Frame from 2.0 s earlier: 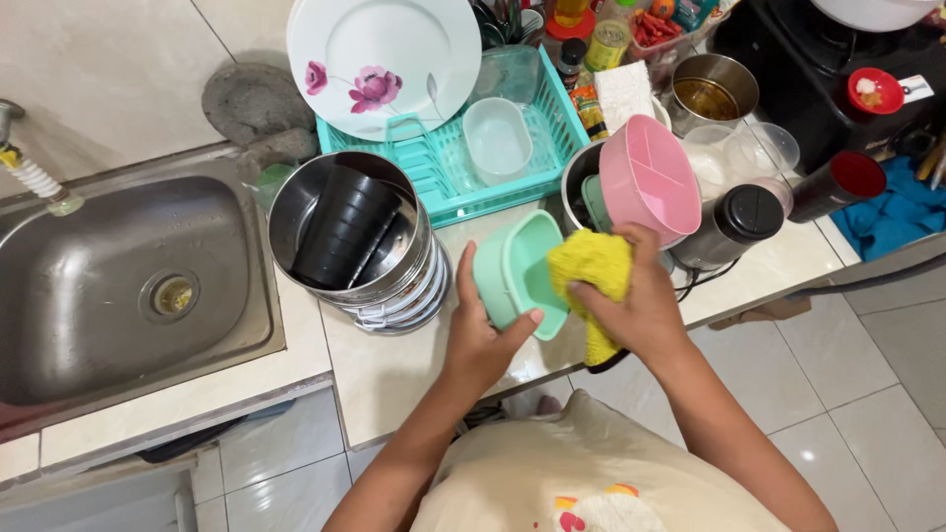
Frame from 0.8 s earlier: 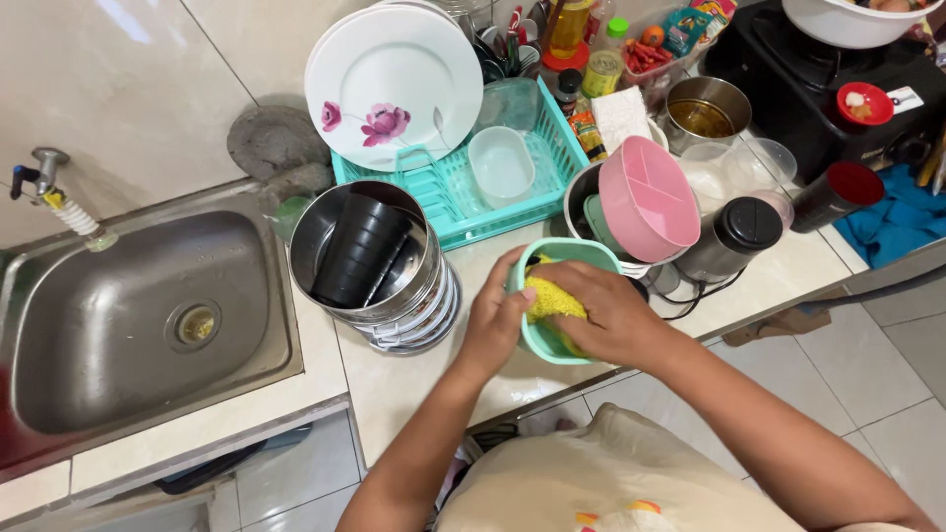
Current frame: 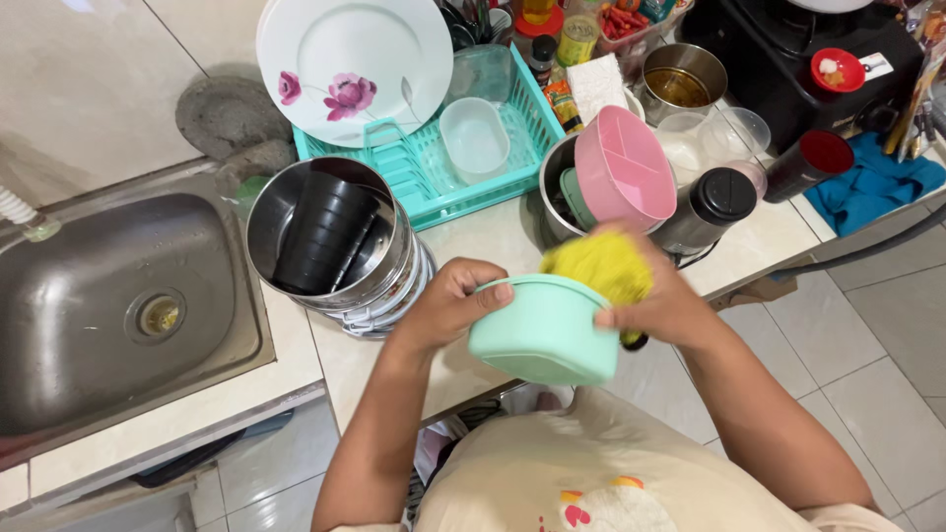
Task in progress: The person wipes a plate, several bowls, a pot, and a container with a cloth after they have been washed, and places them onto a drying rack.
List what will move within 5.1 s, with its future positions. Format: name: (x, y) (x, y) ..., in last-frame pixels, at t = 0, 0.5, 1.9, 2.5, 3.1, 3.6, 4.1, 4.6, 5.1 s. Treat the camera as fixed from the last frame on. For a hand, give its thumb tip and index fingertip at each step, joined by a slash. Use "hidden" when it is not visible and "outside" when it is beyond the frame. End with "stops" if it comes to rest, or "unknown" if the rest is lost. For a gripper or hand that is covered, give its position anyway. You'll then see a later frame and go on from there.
mint green plastic bowl: (544, 330) (529, 291) (513, 257) (478, 279) (495, 263) (518, 261) (525, 299) (512, 349) (473, 297)
yellow and black cloth: (603, 272) (548, 265) (593, 268) (507, 289) (547, 271) (566, 309) (598, 269) (539, 306) (537, 309)
left hand: (516, 293)/(513, 311) (487, 259)/(539, 261) (454, 244)/(485, 224) (458, 265)/(474, 249) (464, 249)/(481, 230) (464, 256)/(500, 237) (478, 287)/(503, 269) (505, 313)/(520, 300) (481, 326)/(479, 327)
right hand: (597, 344)/(577, 262) (537, 299)/(547, 242) (592, 293)/(609, 246) (527, 331)/(514, 283) (557, 316)/(560, 263) (542, 339)/(578, 320) (598, 295)/(608, 238) (574, 330)/(545, 289) (526, 312)/(529, 269)

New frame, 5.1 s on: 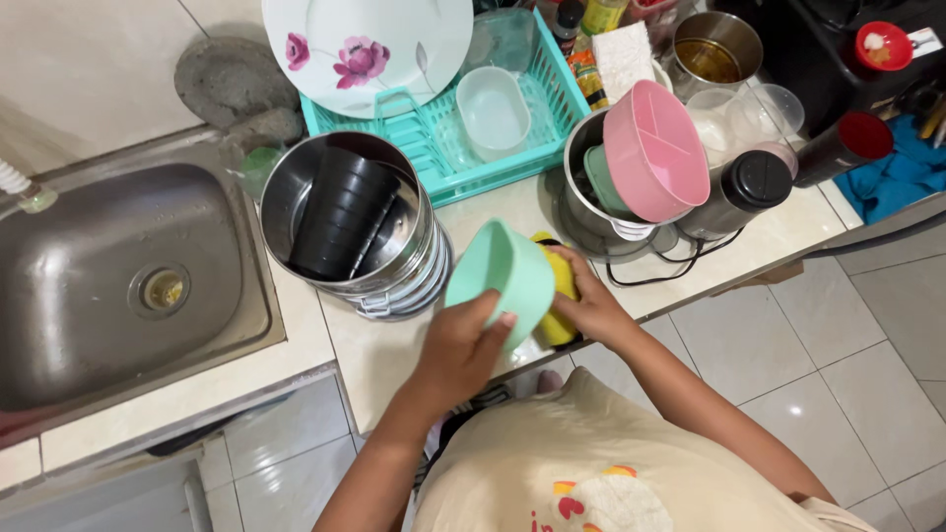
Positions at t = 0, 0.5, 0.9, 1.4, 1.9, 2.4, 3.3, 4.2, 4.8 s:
mint green plastic bowl: (500, 284) (534, 250) (657, 33) outside outside (560, 24) outside (438, 40) (434, 70)
yellow and black cloth: (557, 293) (554, 244) stops
small translucent white container: (494, 109) (494, 109) (494, 109) (494, 109) (496, 90) (484, 77) (456, 47) (358, 95) (366, 120)
left hand: (508, 315)/(505, 315) (541, 325)/(547, 317) (559, 195)/(542, 154) (486, 118)/(461, 101) (472, 84)/(461, 80) (491, 68)/(469, 53) (473, 81)/(446, 51) (388, 125)/(358, 108) (394, 123)/(341, 134)
right hand: (546, 296)/(549, 252) (596, 246)/(584, 212) (716, 41)/outside outside (610, 37)/outside (560, 80)/(520, 41) (569, 63)/(525, 21) (434, 97)/(402, 113) (424, 130)/(389, 96)

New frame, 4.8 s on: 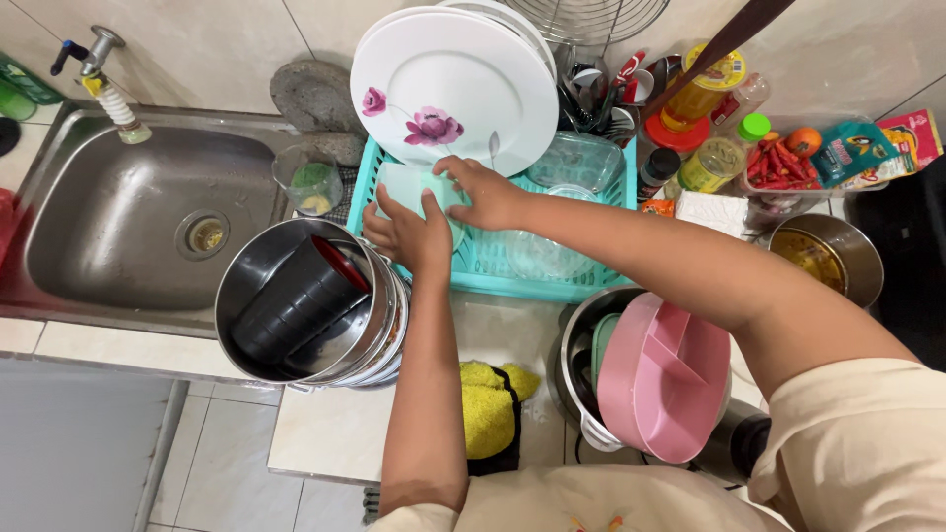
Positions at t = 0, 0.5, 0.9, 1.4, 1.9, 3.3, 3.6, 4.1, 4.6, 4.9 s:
clear oval plastic lid: (550, 245) (550, 245) (550, 227) (530, 205) (485, 172) (502, 193) (525, 217) (535, 207) (558, 194) (586, 173)
clear plastic container: (575, 163) (575, 163) (575, 163) (575, 163) (578, 155) (573, 187) (575, 169) (561, 158) (555, 168) (555, 168)
left hand: (430, 198)/(377, 189) (476, 198)/(446, 166) (516, 194)/(506, 175) (506, 186)/(505, 180) (450, 180)/(452, 167) (454, 201)/(457, 193) (483, 212)/(487, 212) (492, 203)/(496, 199) (510, 188)/(516, 189) (539, 202)/(536, 192)
right hand: (454, 217)/(436, 174) (531, 218)/(503, 189) (565, 234)/(551, 191) (569, 219)/(534, 194) (574, 218)/(545, 186) (594, 180)/(572, 151) (596, 168)/(569, 144) (600, 164)/(586, 150) (604, 172)/(605, 141) (621, 156)/(623, 132)

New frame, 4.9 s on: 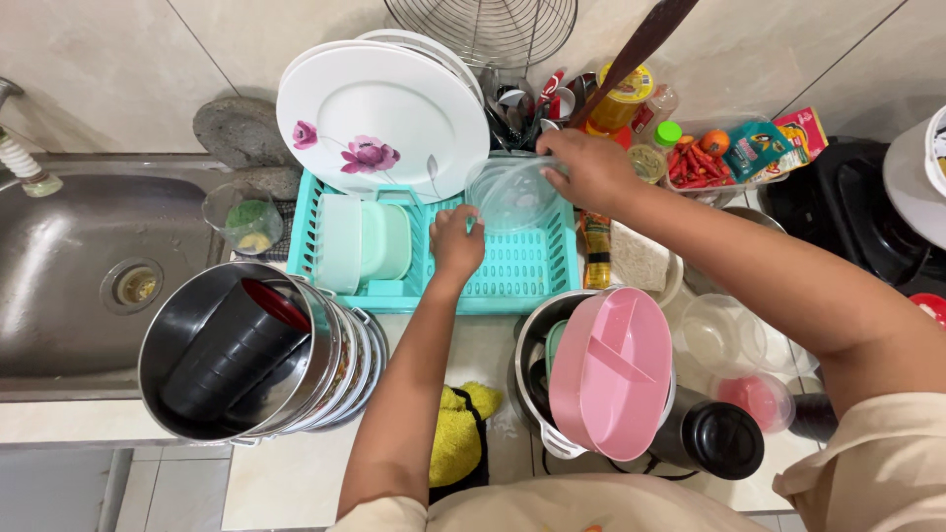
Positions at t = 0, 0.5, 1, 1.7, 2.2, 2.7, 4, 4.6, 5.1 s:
yellow and black cloth: (460, 434) (460, 434) (460, 434) (460, 434) (460, 434) (447, 432) (129, 362) (159, 476) (428, 468)
black cup with red interior: (234, 350) (234, 350) (234, 350) (234, 350) (177, 337) (92, 276) (61, 451) (59, 480) outside
left hand: (479, 223)/(475, 214) (499, 212)/(459, 182) (502, 248)/(454, 218) (148, 403)/(101, 362) (184, 385)/(70, 268) (15, 285)/(80, 265) outside/(36, 412) outside/(32, 444) (238, 505)/(341, 489)
right hand: (547, 175)/(546, 151) (537, 171)/(530, 138) (537, 201)/(525, 158) (300, 378)/(291, 337) (290, 341)/(287, 311) (379, 468)/(403, 410) outside outside outside/(369, 492)

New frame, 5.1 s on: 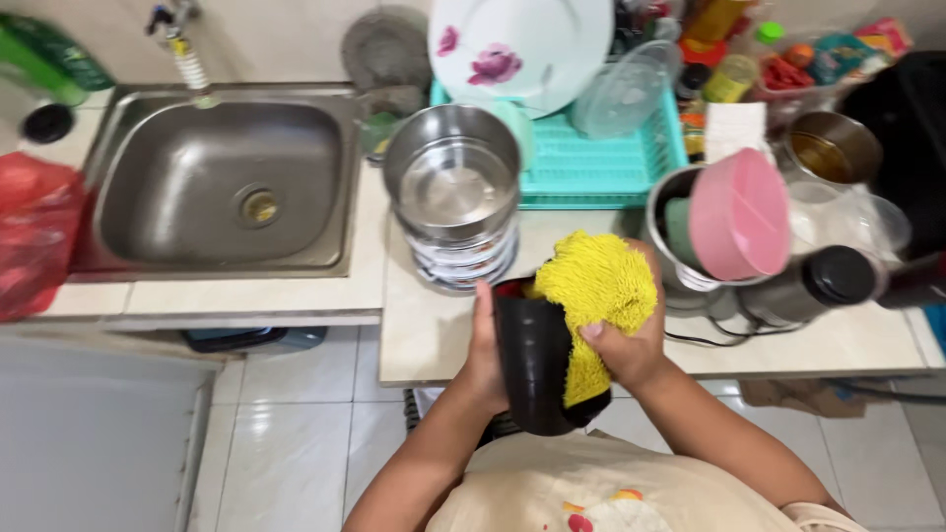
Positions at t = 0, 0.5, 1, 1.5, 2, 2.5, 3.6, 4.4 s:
yellow and black cloth: (594, 299) (741, 249) (693, 291) (682, 258) (691, 295) (685, 317) (653, 338) (625, 328)
black cup with red interior: (535, 355) (642, 325) (636, 261) (683, 364) (618, 294) (627, 316) (630, 322) (603, 299)
left hand: (470, 291)/(547, 287) (659, 329)/(647, 267) (610, 264)/(586, 198) (682, 431)/(675, 306) (639, 345)/(622, 248) (640, 368)/(637, 268) (630, 374)/(656, 285) (599, 336)/(638, 266)
right hand: (591, 324)/(609, 245) (732, 271)/(774, 226) (683, 312)/(689, 272) (698, 275)/(663, 260) (698, 309)/(725, 255) (690, 354)/(695, 270) (655, 359)/(645, 349) (652, 328)/(624, 314)

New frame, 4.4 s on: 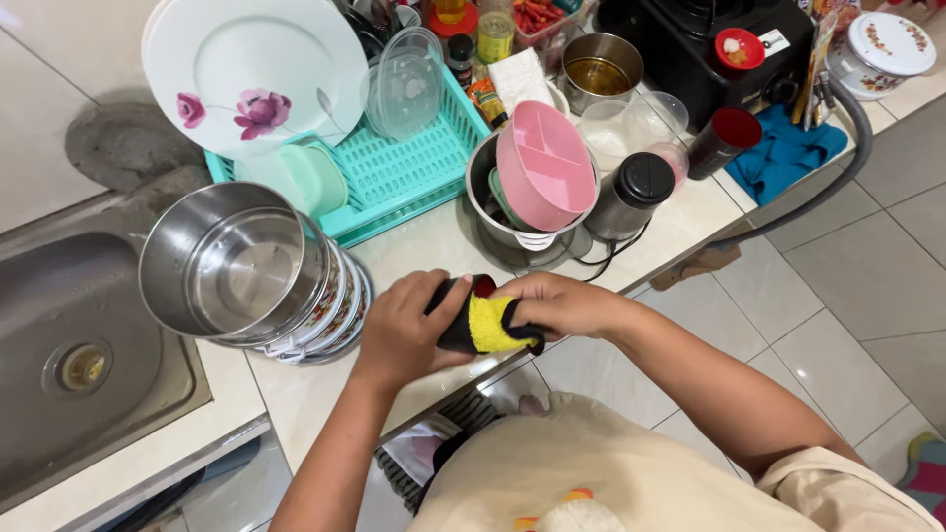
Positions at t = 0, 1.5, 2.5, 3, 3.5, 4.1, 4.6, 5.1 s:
yellow and black cloth: (498, 324) (480, 272) stops
black cup with red interior: (461, 313) (441, 309) (440, 90) (454, 100) stops
black cup with red interior: (723, 142) (723, 142) hidden hidden (782, 105) (791, 25) (459, 304) (436, 293)
left hand: (474, 351)/(469, 275) (459, 333)/(395, 266) (475, 220)/(433, 189) (513, 168)/(482, 132) (598, 159)/(584, 121) (578, 215)/(561, 168) (461, 305)/(413, 253) (463, 341)/(402, 271)
right hand: (517, 316)/(488, 315) (479, 342)/(486, 248) (464, 101)/(464, 93) (513, 89)/(487, 59) (782, 122)/(800, 90) (777, 103)/(786, 96) (524, 301)/(537, 241) (461, 309)/(459, 273)

